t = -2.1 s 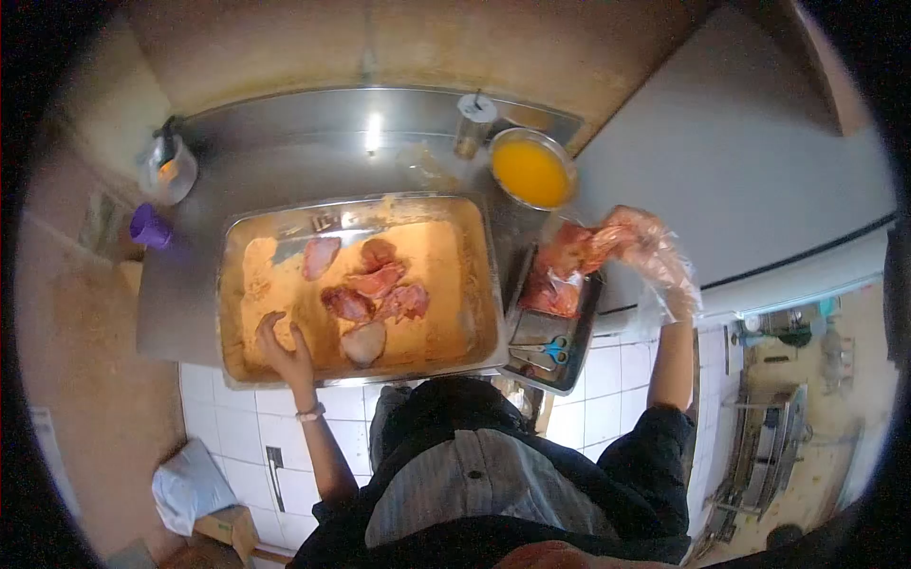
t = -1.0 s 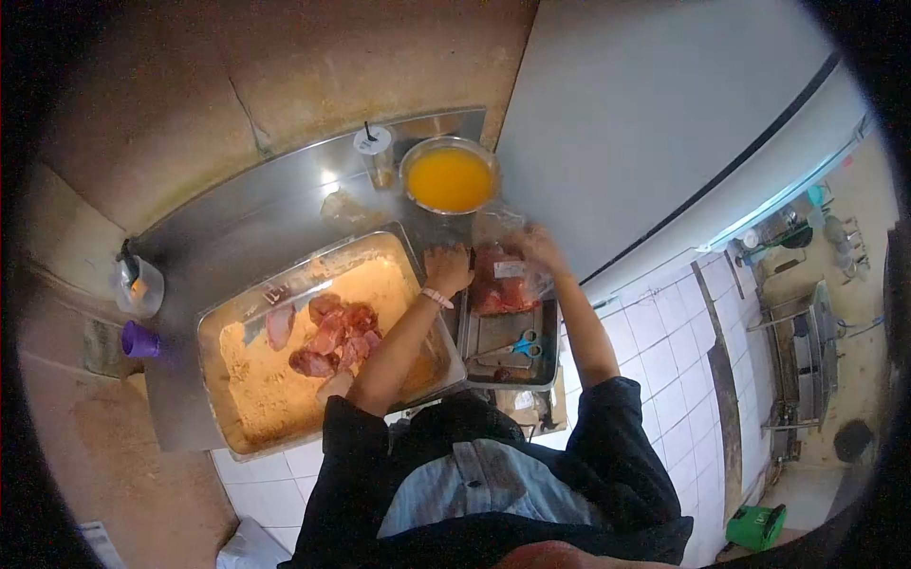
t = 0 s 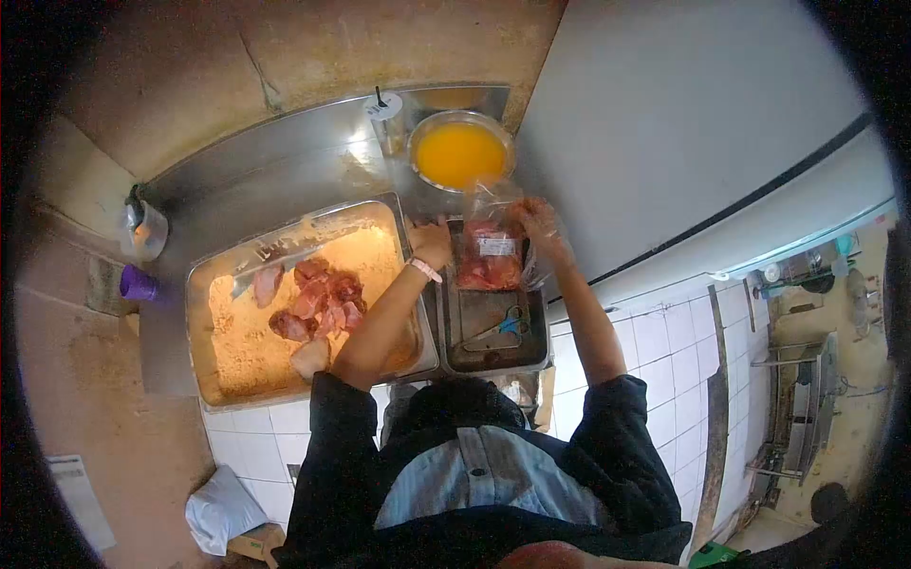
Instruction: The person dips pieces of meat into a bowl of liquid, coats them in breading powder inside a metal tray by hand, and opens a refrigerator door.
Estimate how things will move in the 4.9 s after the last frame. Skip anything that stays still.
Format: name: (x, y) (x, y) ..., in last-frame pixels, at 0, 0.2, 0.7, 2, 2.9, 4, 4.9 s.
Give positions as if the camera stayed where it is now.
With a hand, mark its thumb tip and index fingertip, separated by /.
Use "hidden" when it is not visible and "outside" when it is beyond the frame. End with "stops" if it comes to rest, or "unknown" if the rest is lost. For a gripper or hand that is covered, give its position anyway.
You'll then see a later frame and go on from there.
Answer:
small dark metal tray: (494, 297) (484, 288) (471, 309) (455, 296) stops
left hand: (444, 255)/(436, 216) (437, 233)/(432, 208) (437, 293)/(426, 240) (202, 376)/(190, 367) stops
right hand: (513, 208)/(512, 209) (508, 202)/(508, 201) (497, 204)/(519, 185) (293, 261)/(296, 234) (215, 330)/(208, 329) (293, 361)/(289, 349) (274, 324)/(270, 286)

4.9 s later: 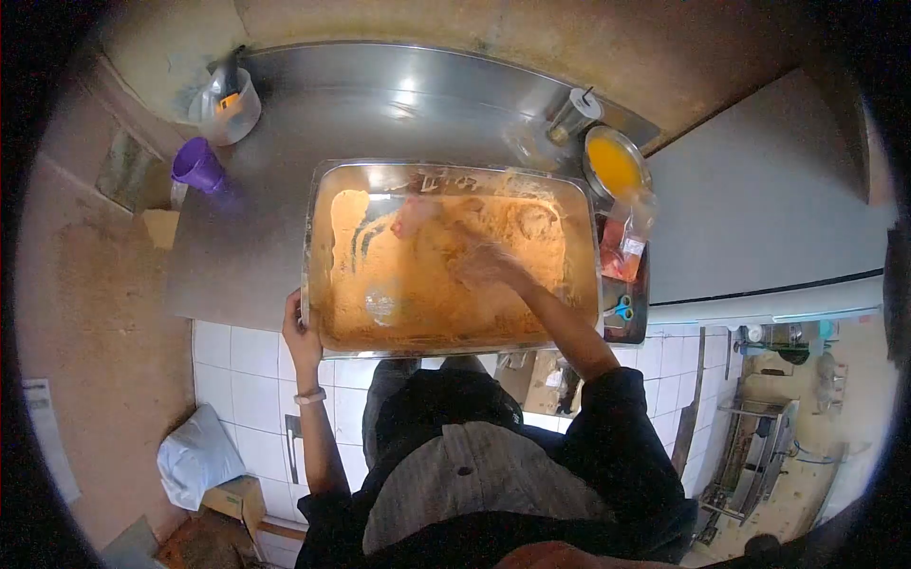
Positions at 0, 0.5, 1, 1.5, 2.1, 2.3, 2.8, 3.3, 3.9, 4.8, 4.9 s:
right hand: (454, 266)/(453, 223) (481, 305)/(478, 287) (413, 218)/(408, 201) (413, 267)/(411, 257) (425, 297)/(420, 284) (425, 298)/(420, 285) (496, 252)/(497, 245) (506, 307)/(493, 288) (492, 286)/(485, 267) (528, 288)/(517, 275) (532, 299)/(517, 287)

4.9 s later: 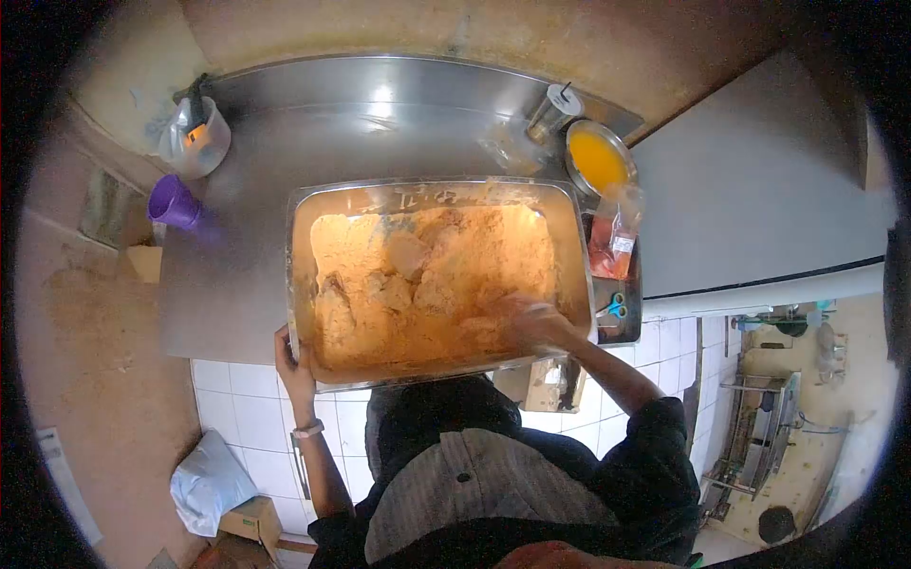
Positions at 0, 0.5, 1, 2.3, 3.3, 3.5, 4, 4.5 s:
bunch of meat slices: hidden (499, 282) (485, 282) (585, 163) (609, 162) (615, 162) (512, 301) (512, 301)
left hand: (306, 339)/(298, 325) (304, 339)/(297, 324) (300, 336)/(293, 320) (293, 336)/(278, 320) (293, 336)/(278, 319) (295, 338)/(283, 317) (298, 335)/(290, 313) (298, 334)/(290, 312)
right hand: (523, 311)/(507, 299) (504, 323)/(504, 310) (485, 301)/(485, 281) (596, 155)/(605, 152) (612, 145)/(625, 145) (627, 158)/(637, 154) (504, 248)/(507, 238) (462, 256)/(465, 242)

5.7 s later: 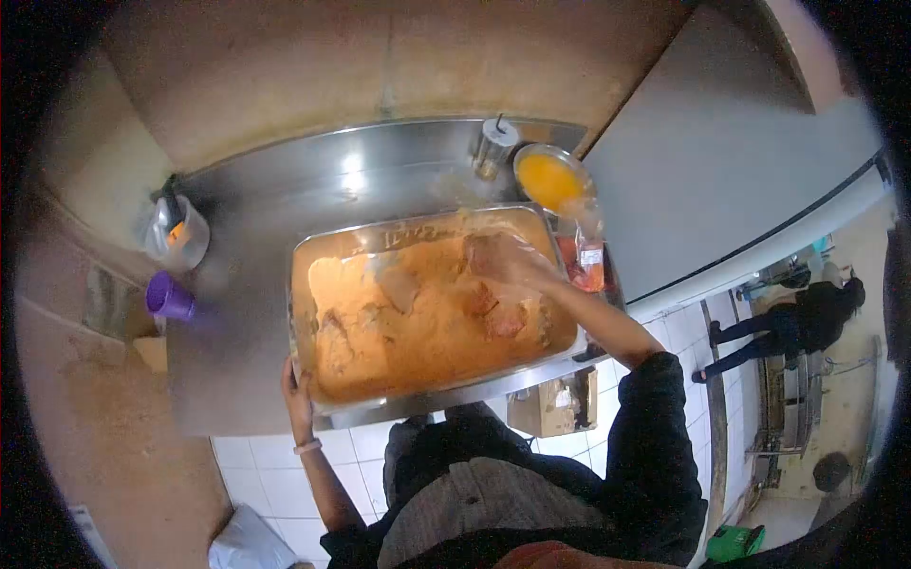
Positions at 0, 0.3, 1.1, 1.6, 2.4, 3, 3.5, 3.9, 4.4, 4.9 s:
meat slice: (487, 256) (536, 199) (547, 177) (534, 266) (522, 274) (514, 280) stops
small meat slice: hidden (512, 244) (512, 244) (512, 244) (516, 259) (538, 203) (552, 187) (561, 165) (508, 240) (506, 245)
left hand: (307, 369)/(295, 353) (304, 370)/(291, 357) (301, 375)/(284, 362) (314, 360)/(292, 343) (504, 380)/(501, 370) (364, 352)/(358, 340) (349, 368)/(340, 356) (329, 377)/(316, 364) (317, 370)/(301, 357) (317, 369)/(304, 359)
right hand: (481, 265)/(468, 247) (551, 187)/(546, 183) (561, 160)/(563, 163) (550, 266)/(545, 251) (495, 268)/(505, 247) (530, 217)/(534, 205) (541, 186)/(549, 183) (558, 162)/(567, 161) (488, 246)/(492, 238) (374, 290)/(386, 275)

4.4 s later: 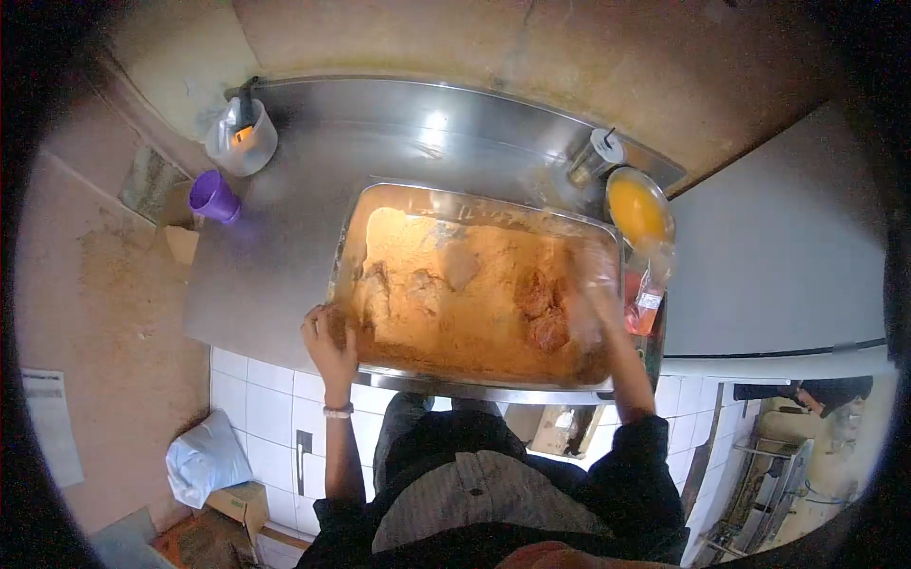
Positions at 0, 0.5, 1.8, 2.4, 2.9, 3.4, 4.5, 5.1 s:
pale pink meat slice: (458, 263) (452, 254) (432, 254) (494, 261) (490, 259) (487, 259) (491, 250) (614, 213)
right hand: (560, 257)/(566, 250) (433, 264)/(450, 251) (433, 259)/(425, 249) (482, 267)/(490, 246) (477, 259)/(480, 249) (479, 257)/(474, 242) (479, 270)/(477, 252) (629, 220)/(627, 214)

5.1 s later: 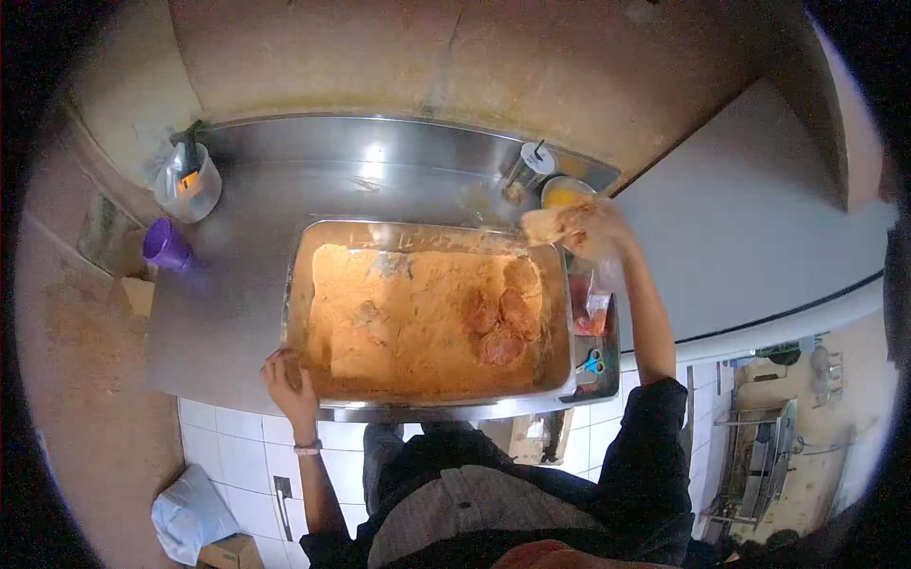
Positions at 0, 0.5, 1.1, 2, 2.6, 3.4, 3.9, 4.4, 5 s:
pale pink meat slice: (549, 225) (579, 226) (591, 209) (508, 318) stops
meat slice: (370, 320) (370, 320) (370, 320) (383, 315) (562, 217) (577, 199) (372, 349) (372, 349) hidden
right hand: (565, 230)/(563, 224) (571, 219)/(574, 223) (591, 202)/(600, 203) (373, 315)/(372, 295) (576, 202)/(578, 204) (573, 189)/(583, 192) (409, 309)/(405, 297) (342, 377)/(328, 361) (380, 361)/(378, 344)

